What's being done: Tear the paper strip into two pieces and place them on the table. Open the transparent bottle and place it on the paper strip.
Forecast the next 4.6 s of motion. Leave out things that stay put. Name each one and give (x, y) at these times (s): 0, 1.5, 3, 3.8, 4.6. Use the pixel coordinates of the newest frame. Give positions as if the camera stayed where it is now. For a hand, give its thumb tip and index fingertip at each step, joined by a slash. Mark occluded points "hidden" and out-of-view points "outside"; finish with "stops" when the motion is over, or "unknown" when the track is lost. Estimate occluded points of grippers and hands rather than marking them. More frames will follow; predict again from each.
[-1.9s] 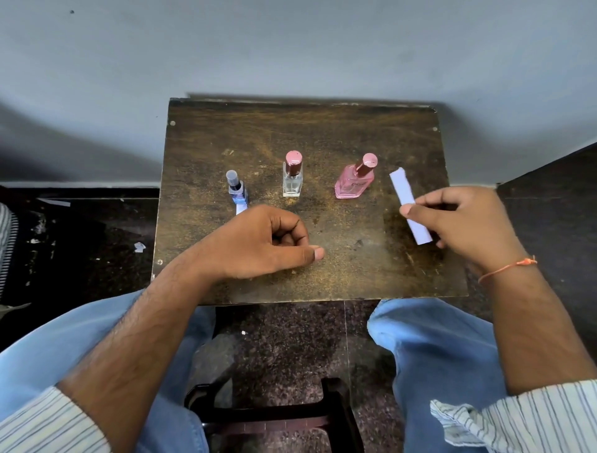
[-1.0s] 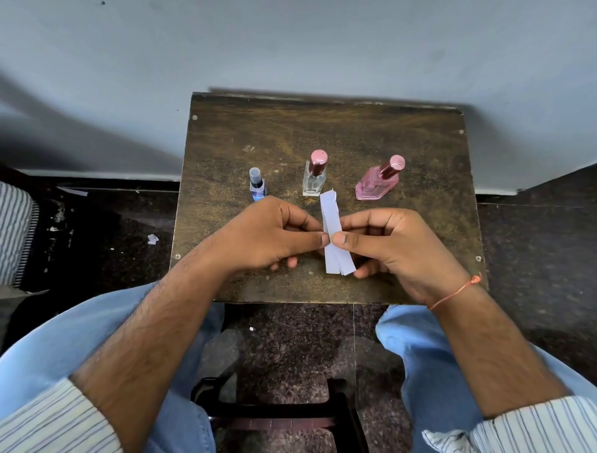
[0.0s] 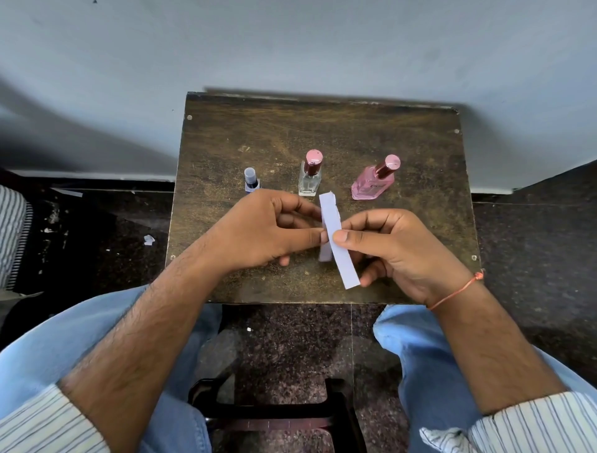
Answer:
bunch of white paper strips: (339, 241) (352, 278) (448, 219) stops
single white paper strip: (325, 234) (318, 222) (305, 252) (282, 260) (315, 214)
clear glass spray bottle: (309, 181) (309, 181) (309, 181) (304, 184) (333, 231)
shiny pink bottle cap: (313, 161) (313, 161) (313, 161) (313, 168) (329, 196)
left hand: (318, 238)/(321, 222) (313, 209)/(310, 215) (309, 242)/(288, 228) (290, 245)/(294, 238) (305, 188)/(317, 187)
right hand: (337, 239)/(333, 236) (349, 254)/(352, 262) (399, 167)/(419, 150) (310, 194)/(316, 168) (333, 227)/(334, 211)

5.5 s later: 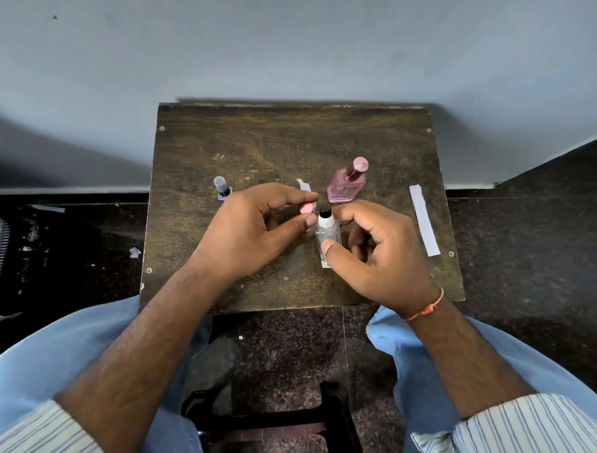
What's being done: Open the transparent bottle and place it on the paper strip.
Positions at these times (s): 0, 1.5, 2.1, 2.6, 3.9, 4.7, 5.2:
single white paper strip: (307, 198) (306, 244) (313, 198) (302, 192) (310, 227) stops
clear glass spray bottle: (328, 241) (328, 234) (354, 218) (368, 225) (347, 231) stops
shiny pink bottle cap: (307, 209) (305, 257) stops
left hand: (307, 219)/(313, 197) (310, 270)/(317, 238) (301, 218)/(305, 203) (305, 212)/(306, 186) (314, 239)/(321, 190) (312, 236)/(316, 184) (313, 237)/(318, 185)
right hand: (328, 240)/(330, 226) (328, 232)/(331, 216) (359, 202)/(327, 205) (360, 198)/(342, 224) (343, 191)/(342, 239) stops

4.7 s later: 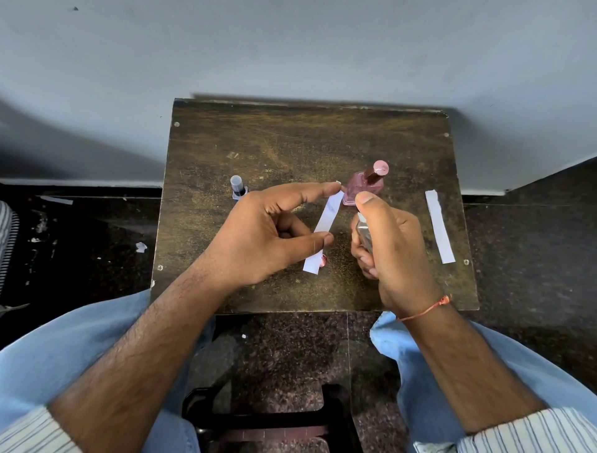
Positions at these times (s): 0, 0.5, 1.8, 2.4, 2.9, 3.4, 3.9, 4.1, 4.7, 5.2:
single white paper strip: (324, 229) (324, 228) (318, 222) (318, 218) (316, 217) (319, 215) (319, 219) (318, 219) (308, 222) (304, 230)
shiny pink bottle cap: (323, 261) (323, 261) (323, 261) (323, 261) (326, 270) (411, 226) (393, 231) (393, 230) (388, 232) (388, 232)
left hand: (328, 239)/(334, 187) (329, 240)/(336, 188) (324, 235)/(327, 181) (322, 233)/(326, 178) (319, 231)/(321, 175) (324, 226)/(326, 174) (324, 229)/(326, 172) (323, 234)/(325, 176) (314, 237)/(316, 177) (311, 243)/(315, 186)
right hand: (364, 194)/(360, 243) (363, 196)/(359, 240) (376, 255)/(373, 223) (332, 273)/(328, 247) (324, 276)/(330, 268) (408, 229)/(410, 222) (388, 238)/(391, 234) (387, 238)/(390, 233) (329, 258)/(336, 250) (296, 284)/(303, 259)

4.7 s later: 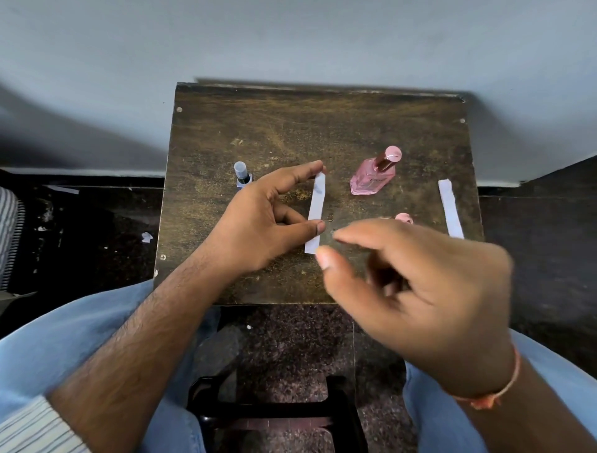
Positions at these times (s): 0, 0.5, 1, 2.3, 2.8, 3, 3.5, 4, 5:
clear glass spray bottle: (378, 230) (378, 230) (378, 230) (378, 230) (342, 205) (330, 193) (314, 177) stops
shiny pink bottle cap: (404, 219) (404, 219) (404, 219) (404, 219) (362, 199) (347, 182) (326, 160) (317, 162) (314, 163)
left hand: (321, 227)/(323, 164) (318, 234)/(322, 174) (317, 230)/(312, 164) (314, 224)/(309, 173) (317, 218)/(306, 174) (302, 223)/(306, 184) (304, 231)/(306, 180) (304, 233)/(306, 185) (303, 229)/(298, 210)
right hand: (337, 248)/(345, 240) (302, 275)/(309, 249) (309, 275)/(314, 248) (386, 250)/(389, 211) (350, 219)/(354, 193) (340, 202)/(345, 181) (327, 180)/(325, 163) (322, 180)/(319, 161) (324, 186)/(331, 141)

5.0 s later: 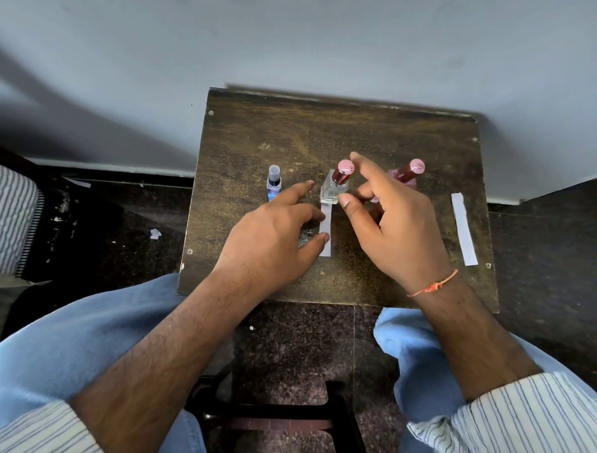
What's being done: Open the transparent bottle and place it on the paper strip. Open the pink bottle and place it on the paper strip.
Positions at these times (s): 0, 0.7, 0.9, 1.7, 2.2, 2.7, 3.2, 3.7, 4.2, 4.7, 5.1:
bunch of white paper strips: (464, 229) (464, 229) (464, 229) (464, 229) (464, 229) (464, 229) (464, 229) (464, 229) (482, 232) (496, 211) (478, 216)
pink glass spray bottle: (398, 180) (398, 180) (398, 180) (394, 197) (374, 228) (390, 211) (392, 201) stops
shiny pink bottle cap: (413, 169) (413, 169) (413, 169) (407, 180) (380, 202) (384, 205) (360, 262) stops
left hand: (326, 232)/(321, 214) (366, 236)/(346, 243) (372, 230)/(359, 235) (371, 222)/(373, 210) (376, 215)/(379, 189) (380, 219)/(376, 202) (356, 265)/(368, 249) (355, 269)/(365, 251) (388, 265)/(382, 229) (375, 235)/(376, 221) (375, 238)/(379, 229)
right hand: (350, 192)/(359, 151) (416, 199)/(432, 184) (410, 206)/(436, 173) (395, 206)/(398, 182) (378, 227)/(375, 202) (389, 213)/(392, 190) (403, 206)/(402, 181) (428, 209)/(433, 185) (459, 227)/(489, 208) (473, 212)/(485, 196) (457, 224)/(447, 200)

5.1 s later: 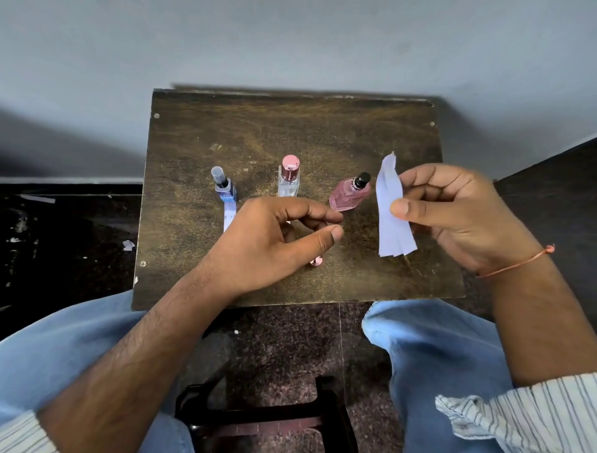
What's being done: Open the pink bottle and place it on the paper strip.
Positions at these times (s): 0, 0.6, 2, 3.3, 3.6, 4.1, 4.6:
bunch of white paper strips: (393, 207) (336, 233) (337, 236) (316, 257) (311, 252) (311, 253) (317, 239)
left hand: (329, 233)/(334, 223) (320, 233)/(324, 232) (319, 233)/(311, 230) (308, 234)/(312, 234) (311, 228)/(312, 233) (305, 234)/(305, 234) (311, 227)/(326, 235)
right hand: (405, 213)/(395, 189) (346, 237)/(340, 219) (337, 232)/(330, 224) (325, 233)/(323, 251) (324, 229)/(319, 246) (320, 225)/(318, 238) (337, 211)/(332, 220)

